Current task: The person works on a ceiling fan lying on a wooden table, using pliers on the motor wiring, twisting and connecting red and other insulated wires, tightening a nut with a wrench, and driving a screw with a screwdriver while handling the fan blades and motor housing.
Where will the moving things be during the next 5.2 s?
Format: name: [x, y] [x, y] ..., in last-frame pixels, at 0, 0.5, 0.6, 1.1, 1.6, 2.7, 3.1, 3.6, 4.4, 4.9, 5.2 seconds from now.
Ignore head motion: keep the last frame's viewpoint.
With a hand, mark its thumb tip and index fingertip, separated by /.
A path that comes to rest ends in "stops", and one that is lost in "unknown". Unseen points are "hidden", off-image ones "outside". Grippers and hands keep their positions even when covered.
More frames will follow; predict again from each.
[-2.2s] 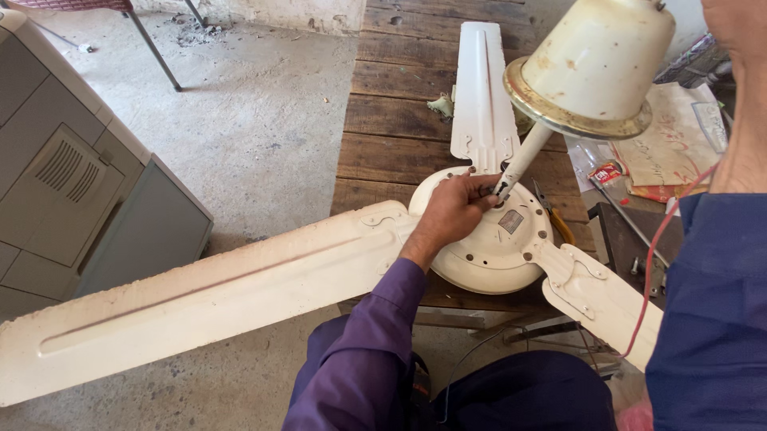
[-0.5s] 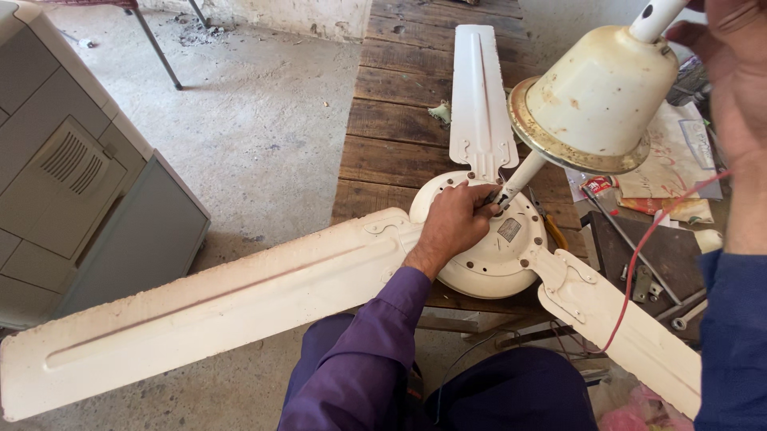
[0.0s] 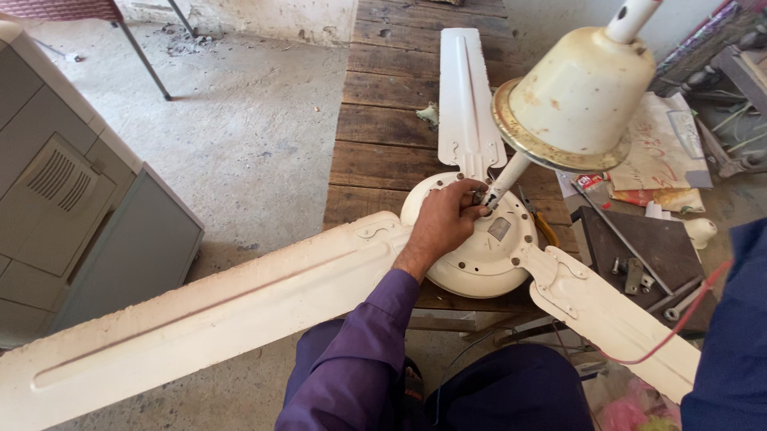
long red wire: [629, 289] [637, 324] [639, 330] [592, 277] [593, 277] [612, 279] stops
left hand: [486, 210]/[484, 190] [476, 227]/[481, 185] [480, 229]/[480, 183] [478, 207]/[479, 192] [476, 198]/[480, 196] [483, 200]/[474, 206] [480, 201]/[471, 205] [479, 202]/[467, 208] [478, 202]/[471, 214] [485, 192]/[474, 198] [484, 191]/[474, 195]

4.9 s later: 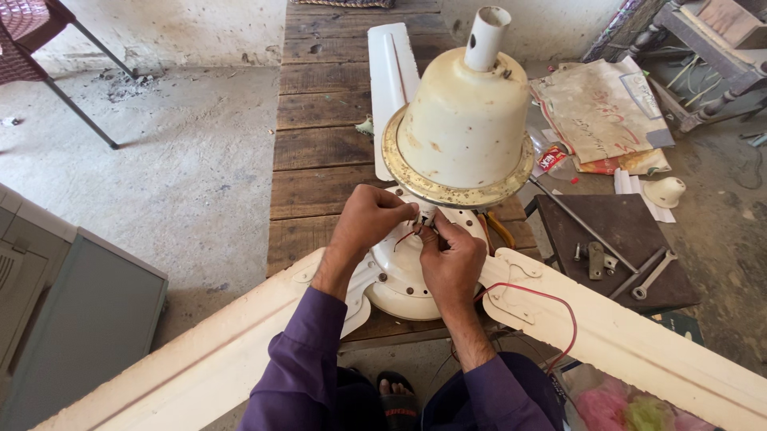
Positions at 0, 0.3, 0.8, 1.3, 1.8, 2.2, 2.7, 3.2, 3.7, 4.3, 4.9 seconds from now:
red and yellow handled pliers: [495, 224] [495, 224] [495, 224] [495, 224] [495, 224] [491, 217] [488, 210] [486, 209] [478, 209] [464, 210] [468, 222]
left hand: [416, 208]/[408, 213] [416, 205]/[408, 211] [417, 200]/[414, 206] [418, 199]/[415, 203] [421, 197]/[417, 201] [413, 205]/[410, 209] [411, 224]/[412, 214] [411, 215]/[409, 210] [437, 231]/[408, 210] stops
right hand: [420, 224]/[429, 206] [421, 224]/[429, 205] [423, 225]/[427, 202] [422, 223]/[423, 202] [421, 222]/[425, 200] [468, 220]/[465, 210] [491, 226]/[501, 206] [494, 209]/[501, 202] [486, 211]/[475, 200] [468, 235]/[464, 208] [454, 228]/[471, 248]

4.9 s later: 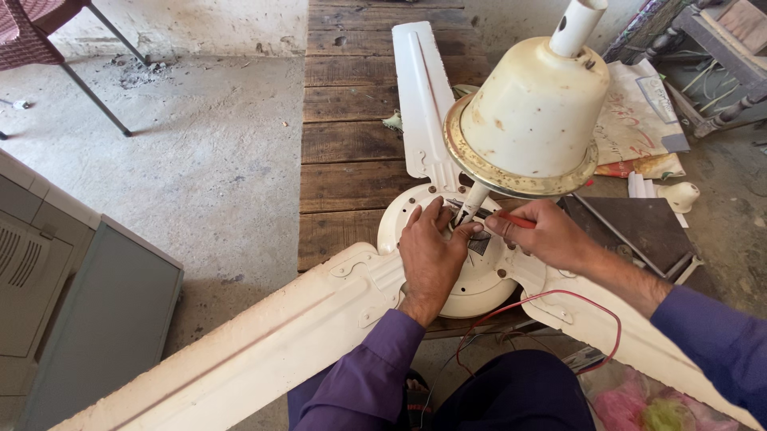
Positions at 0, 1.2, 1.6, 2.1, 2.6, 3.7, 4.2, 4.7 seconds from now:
cream ceiling fan: [455, 248] [458, 244] [467, 244] [472, 246] [461, 254] [454, 250] [456, 249] [461, 249]
red and yellow handled pliers: [506, 218] [516, 227] [525, 234] [515, 231] [512, 225] [509, 228] stops
left hand: [481, 223]/[447, 208] [491, 182]/[490, 178] [488, 175]/[487, 155] [483, 188]/[477, 156] [473, 197]/[468, 167] [448, 206]/[446, 204] [451, 208]/[450, 200] [500, 191]/[502, 171]
right hand: [491, 223]/[505, 244] [493, 218]/[487, 255] [499, 235]/[509, 263] [493, 234]/[492, 258] [498, 230]/[496, 251] [495, 234]/[502, 256] [497, 239]/[503, 231] [484, 237]/[507, 257]

